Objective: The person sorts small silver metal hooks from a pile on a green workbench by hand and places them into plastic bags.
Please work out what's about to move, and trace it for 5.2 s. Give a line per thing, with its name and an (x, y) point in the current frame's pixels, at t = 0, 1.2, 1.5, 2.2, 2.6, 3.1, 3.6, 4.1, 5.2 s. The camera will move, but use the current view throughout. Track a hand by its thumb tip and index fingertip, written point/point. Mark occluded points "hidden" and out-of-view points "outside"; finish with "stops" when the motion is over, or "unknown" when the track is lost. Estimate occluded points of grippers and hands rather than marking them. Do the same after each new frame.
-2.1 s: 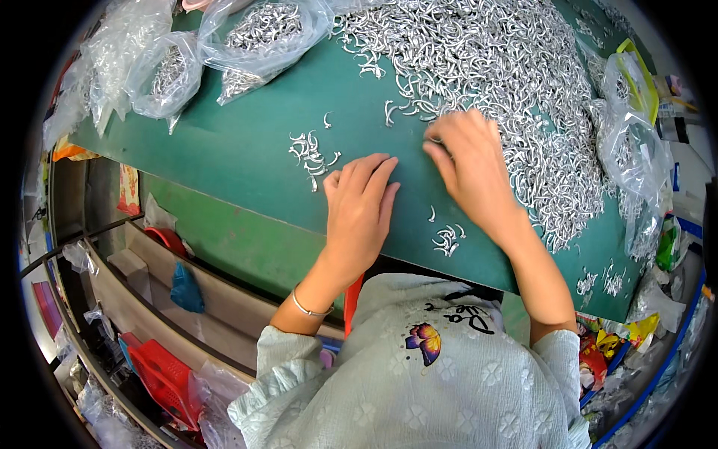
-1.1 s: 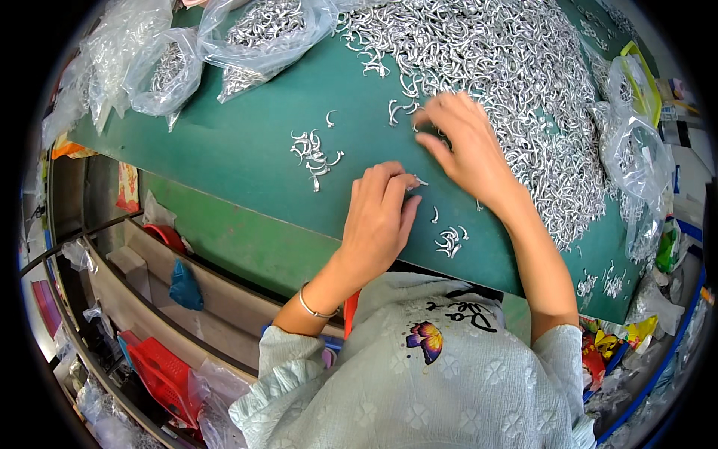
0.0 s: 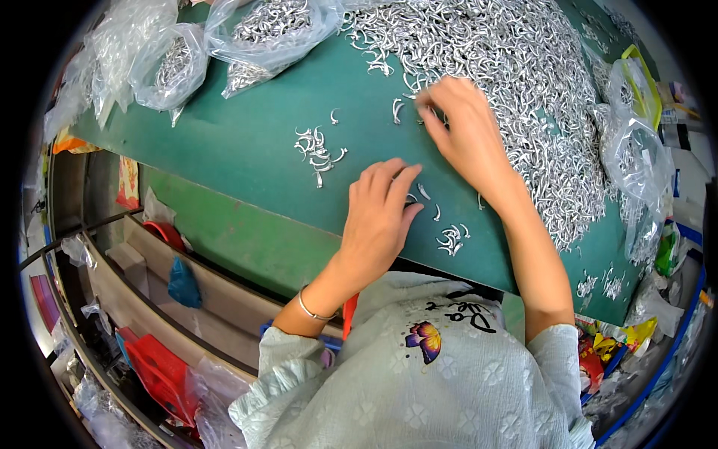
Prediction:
left hand: (408, 203)/(417, 175) (411, 226)/(429, 200) (392, 213)/(387, 175) (403, 196)/(416, 161) (396, 194)/(409, 163) (399, 203)/(407, 162) (403, 212)/(415, 197) (398, 214)/(413, 192) (407, 213)/(413, 191)
right hand: (414, 114)/(418, 110) (458, 207)/(442, 197) (441, 219)/(438, 207) (445, 172)/(453, 170) (447, 143)/(451, 138) (430, 184)/(431, 174) (448, 174)/(444, 150) (416, 128)/(423, 113) (422, 203)/(428, 198)

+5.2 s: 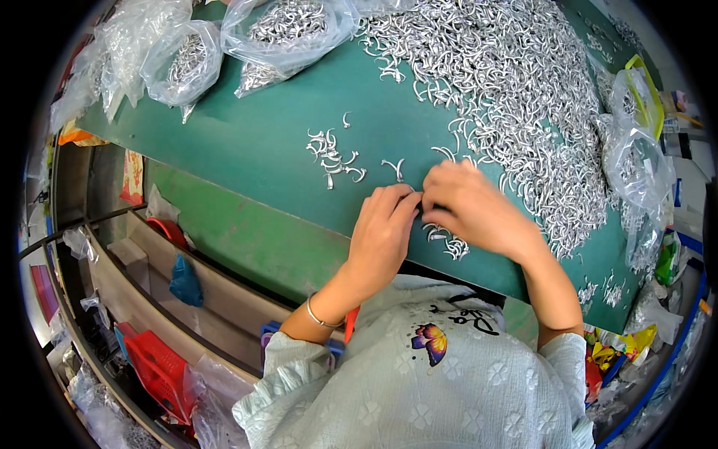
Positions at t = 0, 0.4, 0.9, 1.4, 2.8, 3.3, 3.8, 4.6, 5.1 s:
left hand: (413, 216)/(420, 195) (429, 232)/(440, 212) (406, 209)/(423, 183) (426, 253)/(450, 226) (423, 192)/(433, 178) (416, 213)/(429, 197) (409, 215)/(421, 200) (426, 218)/(434, 201) (424, 228)/(434, 211)
right hand: (429, 207)/(435, 202) (455, 173)/(452, 160) (449, 208)/(447, 198) (468, 190)/(466, 179) (459, 154)/(462, 144) (489, 133)/(492, 120) (459, 145)/(468, 139) (462, 126)/(468, 103) (471, 161)/(471, 143)

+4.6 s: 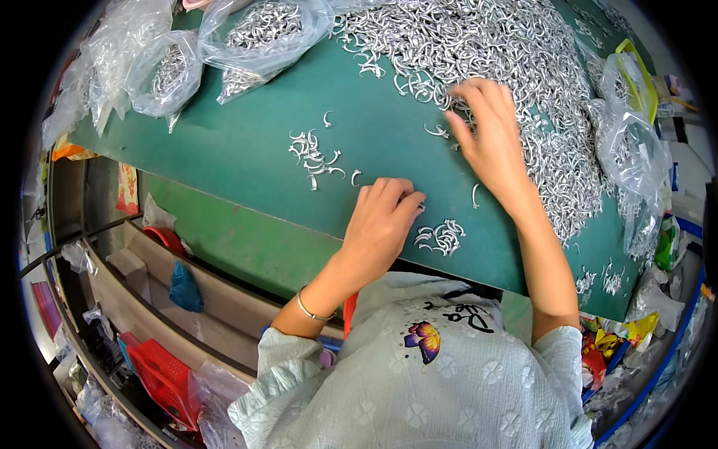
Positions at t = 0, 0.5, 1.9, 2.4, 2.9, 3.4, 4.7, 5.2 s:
handful of silver hooks: hidden hidden hidden hidden hidden hidden (390, 212) (428, 259)
left hand: (415, 214)/(422, 196) (414, 224)/(423, 207) (413, 223)/(419, 206) (416, 227)/(422, 217) (405, 228)/(407, 207) (407, 230)/(421, 211) (372, 243)/(397, 250) (351, 232)/(368, 233)
right hand: (447, 118)/(452, 94) (459, 154)/(457, 135) (430, 182)/(431, 175) (430, 156)/(430, 145) (396, 187)/(396, 182) (405, 150)/(411, 144) (400, 214)/(396, 199) (363, 285)/(355, 276)

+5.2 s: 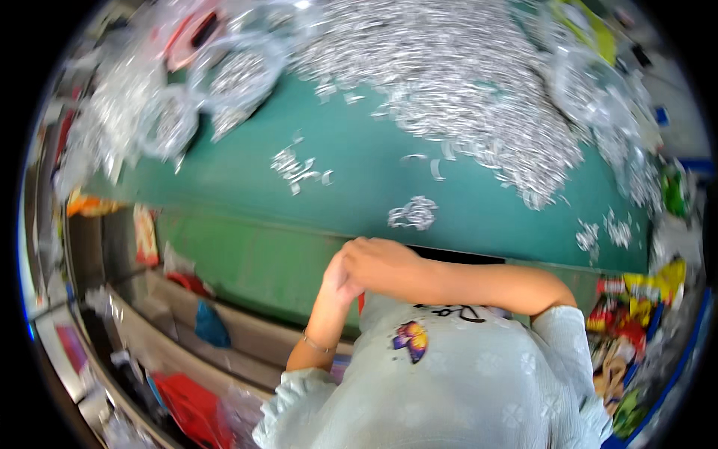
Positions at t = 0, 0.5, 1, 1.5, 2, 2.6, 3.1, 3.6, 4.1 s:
handful of silver hooks: (401, 234) (443, 272) (585, 235) hidden hidden (622, 230) stops
left hand: (348, 240)/(364, 238) (416, 228)/(429, 239) (585, 238)/(597, 216) (570, 240)/(583, 223) (572, 248)/(590, 232) (392, 171)/(395, 152) (401, 158)/(400, 153) (418, 168)/(427, 154) (459, 200)/(468, 191)
right hand: (361, 281)/(352, 273) (448, 227)/(429, 227) (580, 214)/(574, 203) (612, 214)/(615, 210) (611, 215)/(615, 211) (436, 183)/(443, 170) (447, 190)/(454, 180) (475, 195)/(473, 179) (605, 207)/(611, 199)

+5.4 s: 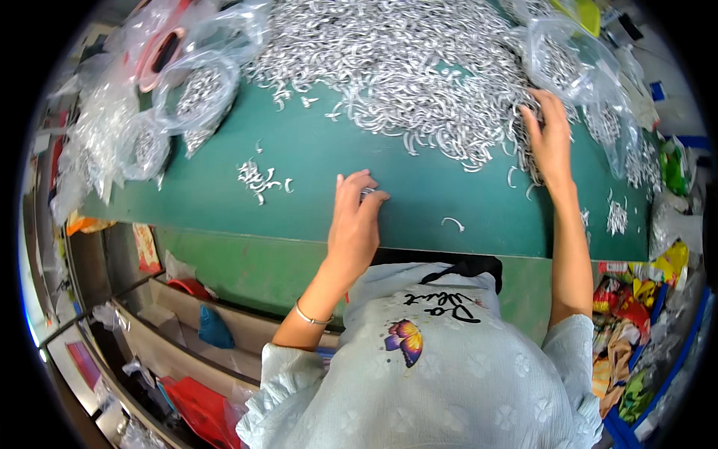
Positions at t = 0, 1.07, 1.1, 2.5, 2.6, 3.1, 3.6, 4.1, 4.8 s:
small bunch of curved silver hooks: (368, 211) (368, 211) (368, 211) (368, 211) (368, 211) (368, 211) (579, 225) stops
left hand: (374, 204)/(384, 196) (259, 154)/(254, 148) (257, 154)/(252, 147) (350, 238)/(369, 240) (360, 233)/(375, 246) (557, 176)/(564, 197) (564, 230)/(580, 213) (433, 233)/(440, 212) (434, 231)/(437, 222)
right hand: (522, 108)/(529, 92) (428, 152)/(417, 110) (426, 150)/(414, 112) (374, 295)/(358, 278) (390, 291)/(378, 280) (596, 223)/(597, 211) (582, 208)/(583, 195) (457, 192)/(490, 151) (472, 203)/(482, 194)

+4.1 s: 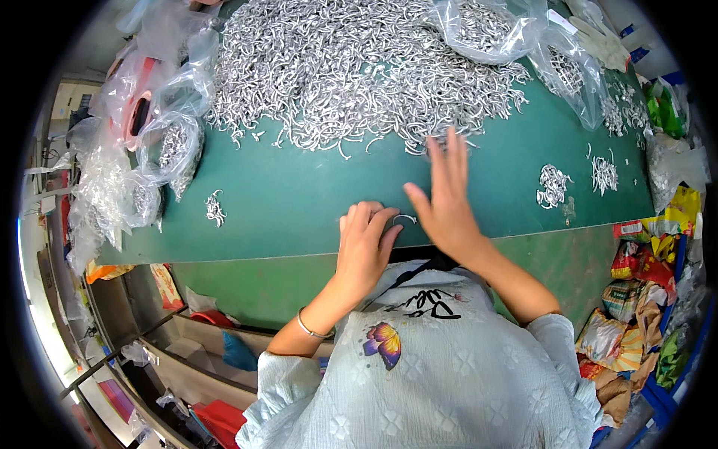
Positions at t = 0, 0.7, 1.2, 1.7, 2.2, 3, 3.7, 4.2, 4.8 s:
few long silver hooks: hidden hidden hidden (416, 215) (416, 215) (408, 260) (373, 234) (361, 224) (351, 220)
left hand: (396, 230)/(396, 209) (395, 229)/(393, 220) (401, 236)/(411, 215) (404, 228)/(416, 206) (412, 278)/(427, 277) (410, 233)/(431, 236) (374, 216)/(397, 207) (356, 201)/(384, 198) (349, 197)/(374, 190)
right hand: (407, 186)/(430, 137) (427, 193)/(433, 182) (424, 200)/(424, 188) (462, 168)/(468, 157) (440, 209)/(443, 196) (411, 260)/(411, 250) (405, 172)/(411, 166) (389, 161)/(395, 154) (370, 176)/(365, 158)

